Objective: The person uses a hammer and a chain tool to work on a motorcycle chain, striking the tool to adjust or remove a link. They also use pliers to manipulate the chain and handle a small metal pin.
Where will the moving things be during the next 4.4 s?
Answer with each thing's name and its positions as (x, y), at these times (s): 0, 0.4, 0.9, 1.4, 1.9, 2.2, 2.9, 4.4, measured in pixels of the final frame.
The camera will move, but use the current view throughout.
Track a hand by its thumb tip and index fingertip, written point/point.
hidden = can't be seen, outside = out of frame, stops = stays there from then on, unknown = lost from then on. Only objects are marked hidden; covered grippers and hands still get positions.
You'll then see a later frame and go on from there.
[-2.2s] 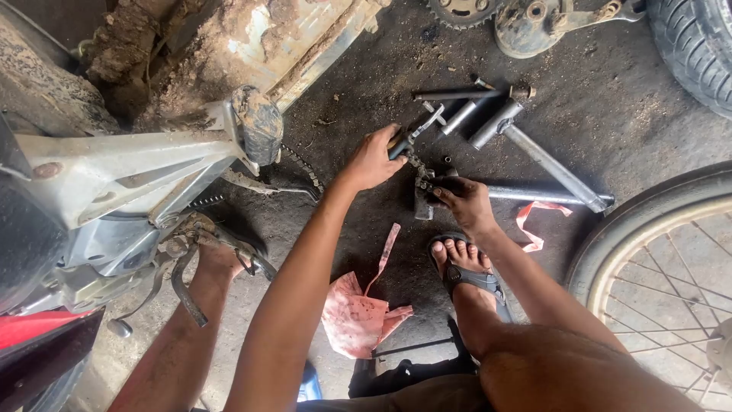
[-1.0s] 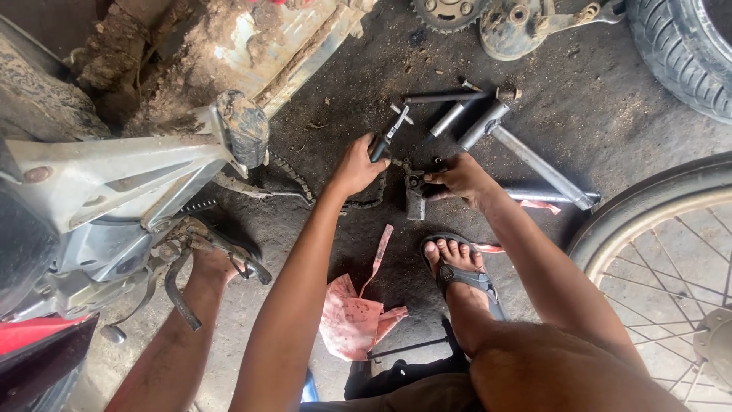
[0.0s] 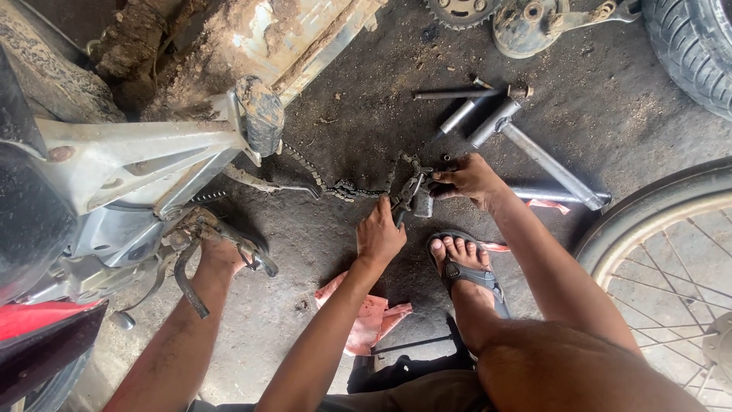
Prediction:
green-handled pliers: (405, 199) (405, 202) (407, 197) (400, 204) (402, 207) (407, 213) (387, 217) (401, 196)
T-shaped steel pipe hammer: (534, 152) (534, 152) (533, 154) (450, 217) (456, 212) (478, 210) (520, 181) (520, 181)
small silver metal pin: (423, 171) (424, 171) (426, 173) hidden hidden hidden (391, 194) (410, 176)
left hand: (399, 225)/(388, 202) (395, 223)/(386, 200) (391, 219)/(385, 197) (390, 219)/(385, 197) (390, 223)/(387, 202) (393, 227)/(387, 217) (390, 227)/(379, 219) (396, 212)/(396, 191)
right hand: (430, 176)/(432, 170) (433, 177)/(432, 172) (516, 160)/(530, 156) (441, 228)/(449, 230) (447, 226)/(458, 232) (461, 226)/(476, 221) (457, 200)/(462, 176) (430, 184)/(428, 181)

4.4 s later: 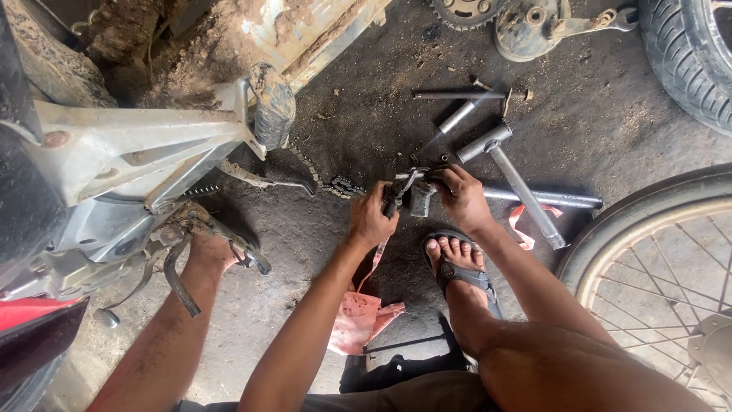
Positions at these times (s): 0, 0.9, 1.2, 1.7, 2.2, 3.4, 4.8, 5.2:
green-handled pliers: (399, 195) (418, 171) (416, 171) (414, 177) (408, 184) (404, 195) stops
T-shaped steel pipe hammer: (518, 183) (518, 183) (518, 183) (518, 183) (518, 183) (518, 183) (469, 221) (471, 228)
small silver metal pin: (409, 175) (445, 153) (436, 151) (435, 160) (431, 168) (423, 172) hidden hidden
left hand: (394, 210)/(395, 190) (403, 189)/(418, 151) (398, 191)/(412, 153) (396, 193)/(411, 155) (399, 203)/(405, 173) (387, 221)/(387, 198) (386, 208)/(386, 195) (385, 206)/(386, 192)
right hand: (430, 184)/(429, 181) (432, 184)/(432, 178) (437, 183)/(432, 177) (437, 185)/(435, 177) (434, 182)/(436, 175) (433, 183)/(433, 173) (446, 226)/(463, 231) (446, 233)/(460, 224)

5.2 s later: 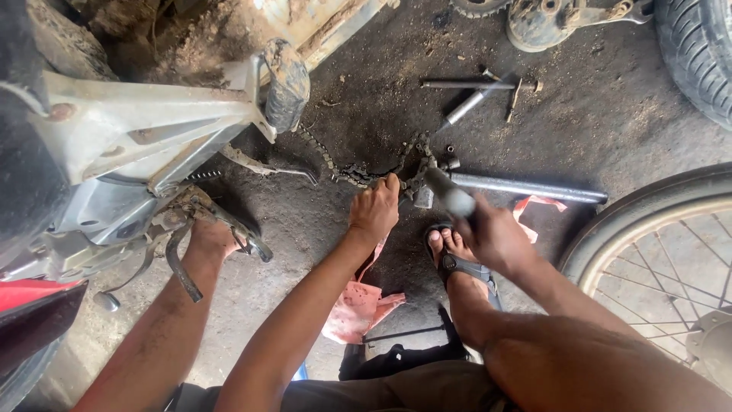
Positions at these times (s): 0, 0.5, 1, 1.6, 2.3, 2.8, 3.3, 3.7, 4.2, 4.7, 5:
green-handled pliers: (407, 188) (408, 188) (375, 224) (367, 225) stops
T-shaped steel pipe hammer: (476, 219) (500, 201) (536, 182) (544, 181) stops
small silver metal pin: hidden (429, 164) (413, 197) (395, 234) stops
pink plastic bag: (357, 310) (357, 310) (357, 310) (344, 318) (325, 315) (323, 314) (316, 291) stops
short dark metal punch: hidden hidden hidden hidden hidden hidden (388, 189) (395, 157) (399, 159) (411, 175) (415, 179)
left hand: (389, 196)/(390, 181) (392, 213)/(387, 185) (357, 241)/(361, 223) (361, 310)/(392, 300) (305, 306)/(326, 301) (335, 296)/(325, 290) (386, 193)/(385, 185) (403, 160)/(401, 148) (409, 161)/(410, 151) (421, 178)/(423, 169) (424, 176)/(426, 167)
right hand: (451, 223)/(465, 215) (466, 195)/(481, 208) (526, 187)/(539, 181) (479, 185)/(484, 163) (467, 194)/(467, 177) (471, 190)/(471, 175) (473, 170)/(476, 158) (431, 140)/(425, 134) (432, 151)/(429, 149) (444, 162)/(442, 161) (445, 154)/(436, 154)

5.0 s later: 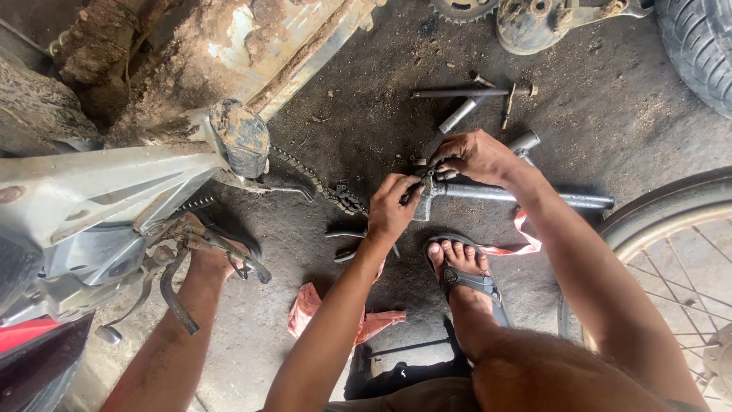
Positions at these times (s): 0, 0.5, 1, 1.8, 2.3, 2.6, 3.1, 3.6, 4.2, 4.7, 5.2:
green-handled pliers: (355, 241) (355, 241) (355, 241) (353, 243) (411, 241) (471, 238) (469, 195) (446, 168) (445, 155) (454, 173) (497, 137)
right hand: (437, 169)/(428, 169) (466, 136)/(463, 131) (440, 137)/(415, 141) (374, 254)/(378, 255) (404, 291)/(396, 265) (446, 248)/(442, 235) (458, 220)/(472, 216) (455, 197)/(459, 178) (449, 190)/(459, 183) (459, 203)/(466, 187) (482, 174)/(496, 170)

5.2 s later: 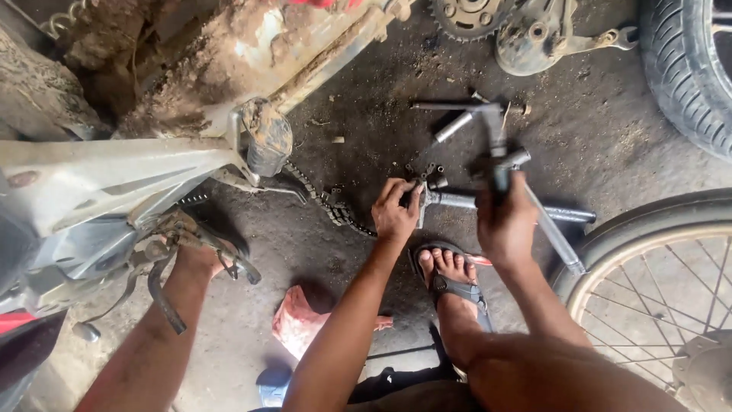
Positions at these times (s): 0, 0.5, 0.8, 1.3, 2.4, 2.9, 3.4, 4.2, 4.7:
green-handled pliers: (498, 151) (443, 194) (470, 189) (459, 179) (439, 187) (447, 170) (484, 155) (461, 132) (471, 169)
motorcycle chain: (340, 213) (338, 217) (338, 219) (334, 228) (341, 214) (339, 216) (335, 213) stops
right hand: (480, 185)/(493, 182) (437, 221)/(450, 221) (461, 215)/(464, 216) (451, 212)/(462, 214) (438, 214)/(444, 200) (445, 203)/(455, 206) (480, 189)/(475, 189) (456, 166)/(463, 159) (467, 194)/(470, 198)

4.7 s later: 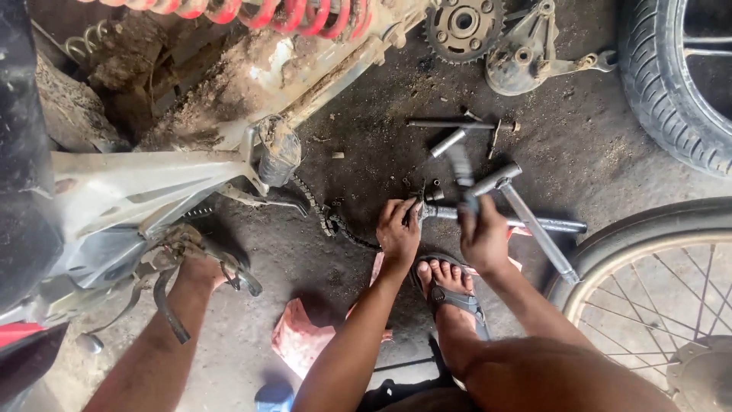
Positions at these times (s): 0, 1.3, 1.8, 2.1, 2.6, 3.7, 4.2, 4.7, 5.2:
green-handled pliers: (464, 183) (443, 172) (482, 144) (449, 188) (440, 203) (451, 199) (474, 135) (476, 187) (472, 209)
pink plastic bag: (301, 336) (301, 336) (301, 336) (301, 336) (301, 336) (301, 336) (301, 336) (301, 336) (324, 343)
left hand: (417, 206)/(416, 201) (417, 205)/(417, 202) (418, 206)/(417, 200) (416, 206)/(416, 200) (418, 203)/(415, 202) (422, 205)/(420, 200) (424, 209)/(424, 204) (426, 210)/(419, 204) (303, 339)/(339, 337)
right hand: (461, 207)/(464, 211) (449, 192)/(463, 189) (469, 177)/(476, 181) (455, 214)/(463, 212) (443, 217)/(455, 224) (457, 203)/(468, 210) (474, 158)/(481, 168) (480, 206)/(485, 218) (473, 227)/(479, 239)

